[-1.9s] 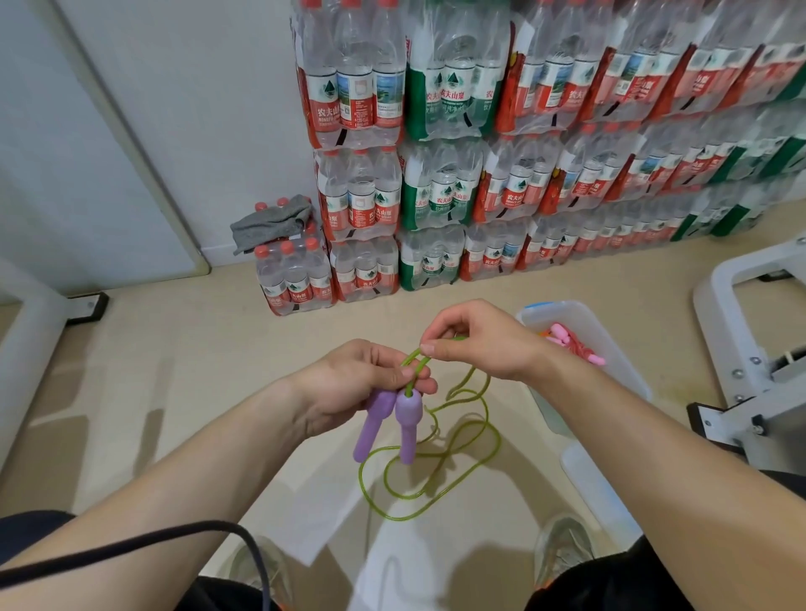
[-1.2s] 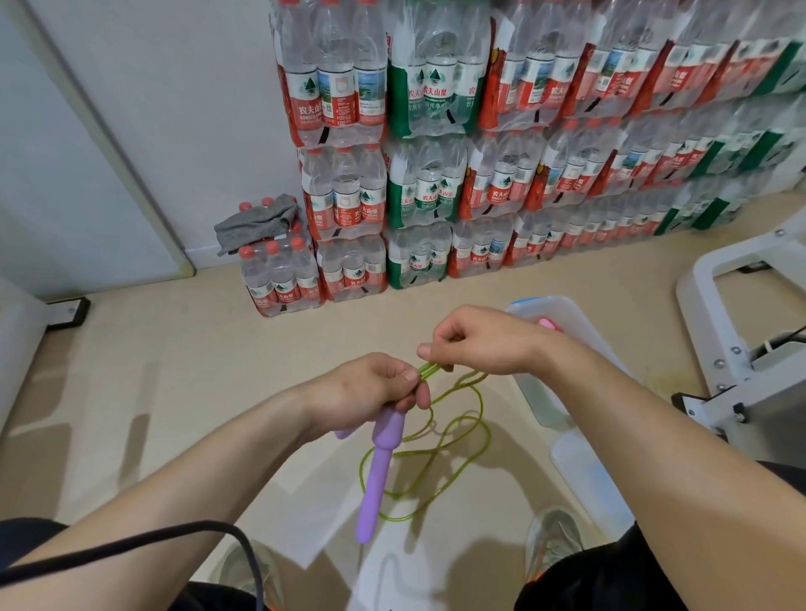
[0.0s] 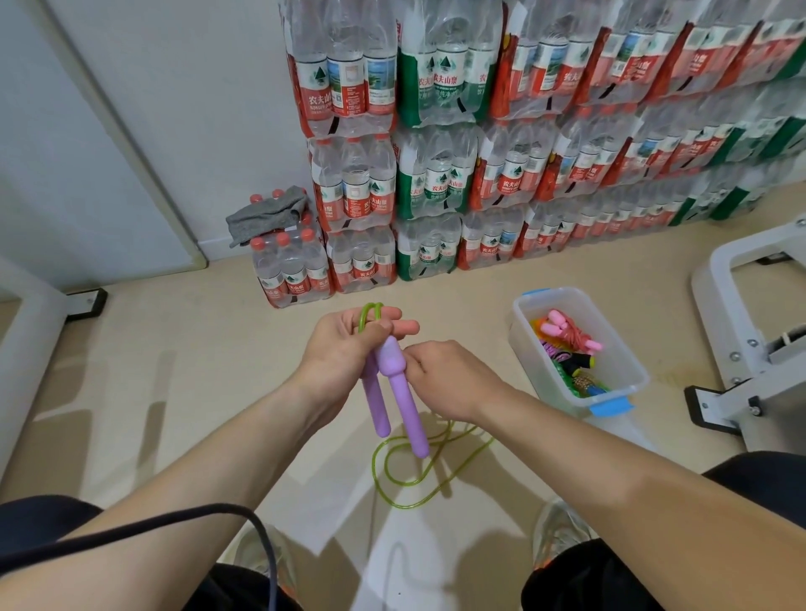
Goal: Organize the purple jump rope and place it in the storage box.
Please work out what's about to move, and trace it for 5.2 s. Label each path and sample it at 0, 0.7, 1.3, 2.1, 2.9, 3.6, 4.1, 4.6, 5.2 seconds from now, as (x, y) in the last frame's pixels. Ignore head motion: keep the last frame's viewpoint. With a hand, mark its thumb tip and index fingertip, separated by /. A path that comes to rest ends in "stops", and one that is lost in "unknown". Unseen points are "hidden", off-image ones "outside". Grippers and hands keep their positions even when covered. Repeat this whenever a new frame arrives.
purple-handled jump rope with green cord: (392, 384) (352, 353) (358, 333) (367, 368) (376, 388) (396, 393) (395, 404) (395, 393) (391, 392)
left hand: (386, 324)/(405, 328) (325, 290)/(339, 281) (318, 291)/(334, 287) (352, 303)/(367, 299) (381, 321)/(395, 309) (397, 326)/(389, 325) (411, 375)/(387, 351) (394, 361)/(388, 342) (390, 349)/(384, 335)
right hand: (405, 351)/(413, 387) (406, 340)/(387, 326) (358, 367)/(361, 373) (375, 379)/(415, 392) (392, 341)/(391, 353) (410, 339)/(420, 339) (411, 341)/(413, 351) (421, 359)/(419, 354) (410, 350)/(402, 336)

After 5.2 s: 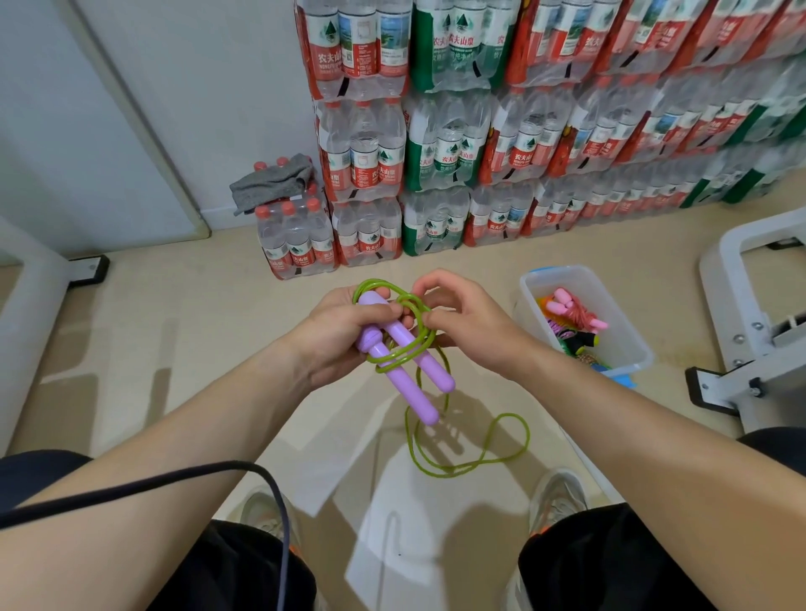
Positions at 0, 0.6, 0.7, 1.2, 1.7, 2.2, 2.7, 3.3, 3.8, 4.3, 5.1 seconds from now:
purple-handled jump rope with green cord: (401, 357) (403, 377) (401, 376) (405, 403) (396, 400) (394, 376) (400, 366) (389, 369) (385, 358) (377, 351) (367, 347)
left hand: (401, 315)/(395, 300) (416, 336)/(421, 316) (424, 334)/(418, 315) (445, 395)/(435, 337) (414, 384)/(419, 339) (415, 368)/(409, 318) (400, 361)/(405, 321) (397, 367)/(391, 325) (383, 363)/(384, 330) (382, 352)/(377, 314) (368, 350)/(368, 312)
right hand: (421, 316)/(413, 301) (419, 338)/(428, 341) (420, 338)/(430, 338) (439, 354)/(452, 356) (420, 361)/(445, 360) (420, 334)/(409, 335) (419, 330)/(413, 304) (423, 322)/(407, 296) (427, 330)/(417, 309) (439, 302)/(425, 258) (463, 295)/(478, 296)

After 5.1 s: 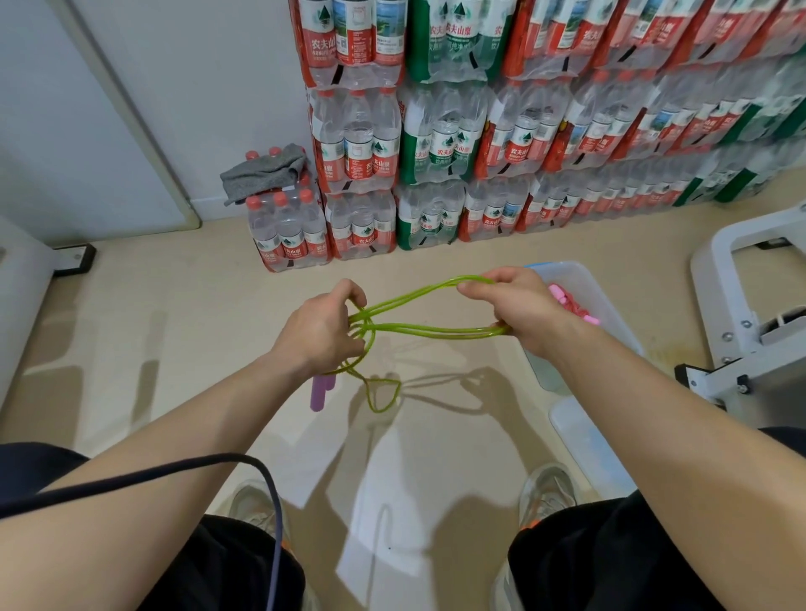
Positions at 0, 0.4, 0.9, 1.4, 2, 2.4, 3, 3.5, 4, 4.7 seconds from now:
purple-handled jump rope with green cord: (359, 340) (354, 334) (348, 337) (342, 330) (333, 333) (333, 347) (374, 363) (376, 373) (377, 379) (374, 373)
left hand: (359, 343)/(360, 305) (352, 342)/(349, 303) (348, 341)/(337, 304) (338, 337)/(331, 301) (326, 342)/(321, 305) (338, 347)/(341, 310) (386, 338)/(389, 302) (395, 352)/(401, 315) (398, 361)/(407, 323) (396, 354)/(405, 313)
right hand: (456, 289)/(472, 290) (486, 278)/(477, 295) (465, 291)/(477, 276) (517, 268)/(506, 278) (500, 291)/(515, 269) (527, 342)/(526, 288) (409, 358)/(421, 324) (432, 366)/(430, 337) (417, 364)/(426, 354) (437, 325)/(422, 338)

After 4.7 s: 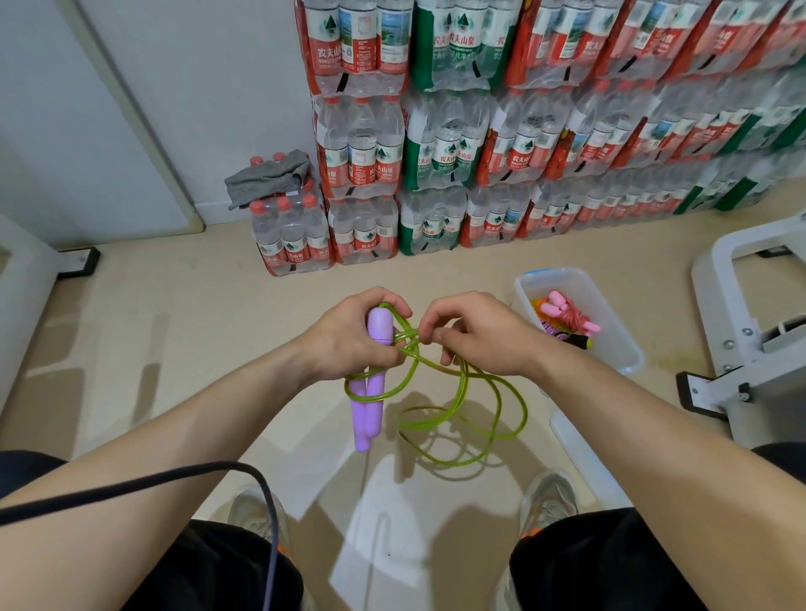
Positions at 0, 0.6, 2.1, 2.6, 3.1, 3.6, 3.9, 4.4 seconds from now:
purple-handled jump rope with green cord: (377, 377) (372, 372) (359, 364) (353, 355) (348, 356) (376, 351) (384, 356) (389, 340)
left hand: (398, 359)/(408, 318) (393, 346)/(398, 310) (379, 347)/(377, 313) (362, 352)/(363, 319) (368, 339)/(367, 305) (389, 324)/(386, 293) (392, 319)/(383, 297) (395, 317)/(376, 292)
right hand: (439, 330)/(424, 342) (415, 361)/(416, 335) (457, 294)/(465, 315) (468, 261)/(478, 296) (496, 325)/(527, 315) (391, 314)/(399, 338) (387, 390)/(402, 379) (397, 375)/(397, 373)

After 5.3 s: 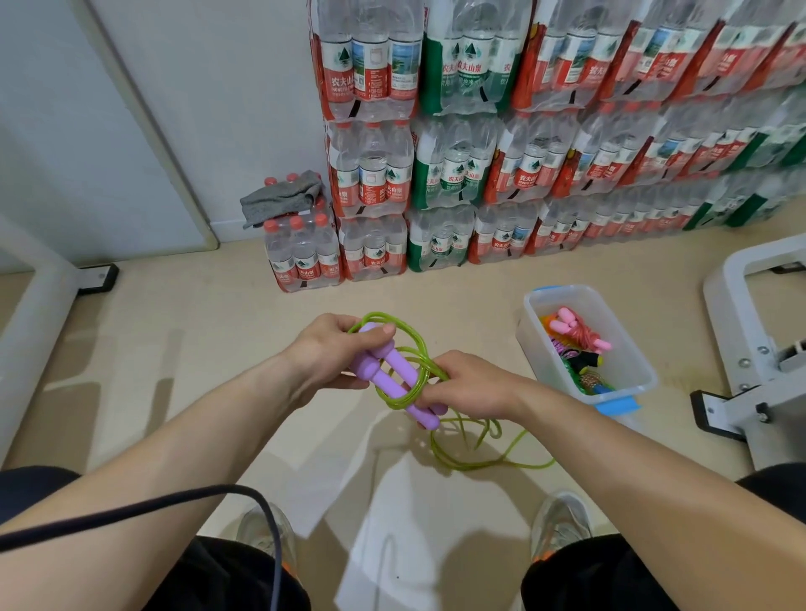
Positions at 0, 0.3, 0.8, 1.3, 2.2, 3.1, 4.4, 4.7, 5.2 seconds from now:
purple-handled jump rope with green cord: (401, 375) (405, 375) (415, 379) (415, 406) (388, 368) (413, 380) (428, 360) (420, 329) (395, 329)
left hand: (395, 328)/(387, 346) (398, 343)/(392, 359) (406, 347)/(398, 355) (412, 383)/(405, 378) (387, 346)/(372, 353) (410, 354)/(408, 368) (411, 336)/(424, 344) (390, 308)/(412, 320) (387, 308)/(374, 314)
right hand: (421, 398)/(435, 412) (416, 394)/(440, 394) (412, 387)/(426, 391) (431, 385)/(464, 382) (428, 349)/(411, 368) (458, 348)/(440, 365) (450, 322)/(452, 354) (448, 342)/(448, 355) (417, 362)/(422, 377)

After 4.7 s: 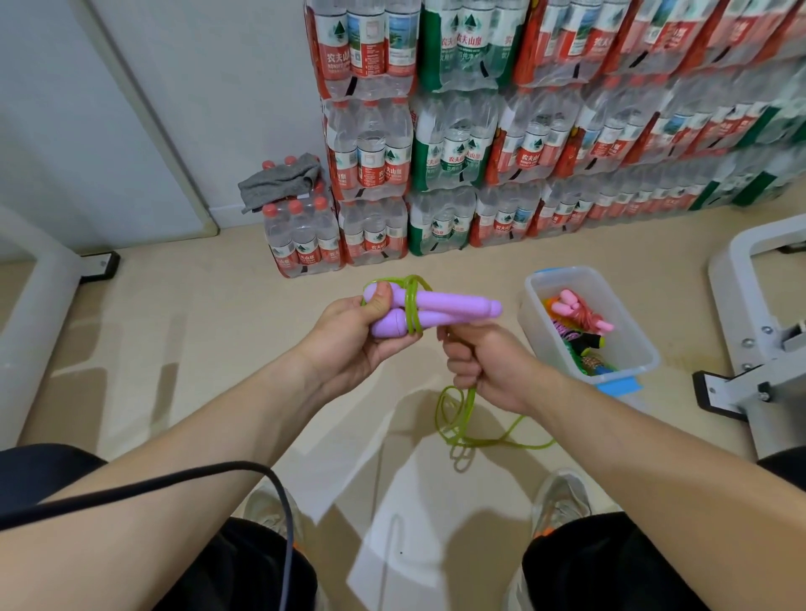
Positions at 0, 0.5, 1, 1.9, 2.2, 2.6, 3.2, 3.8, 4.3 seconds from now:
purple-handled jump rope with green cord: (419, 309) (395, 309) (430, 342) (393, 286) (406, 299) (433, 343) (418, 278) (406, 319) (435, 315)
left hand: (389, 288)/(411, 300) (386, 288)/(373, 294) (420, 326)/(419, 327) (368, 275)/(374, 279) (390, 288)/(378, 283) (420, 325)/(421, 326) (386, 271)/(406, 274) (397, 312)/(376, 301) (408, 295)/(426, 297)
right hand: (448, 322)/(448, 335) (417, 342)/(421, 357) (442, 330)/(441, 324) (423, 328)/(411, 324) (428, 313)/(435, 310) (434, 342)/(469, 309) (440, 306)/(439, 342) (432, 340)/(430, 344) (455, 314)/(454, 321)

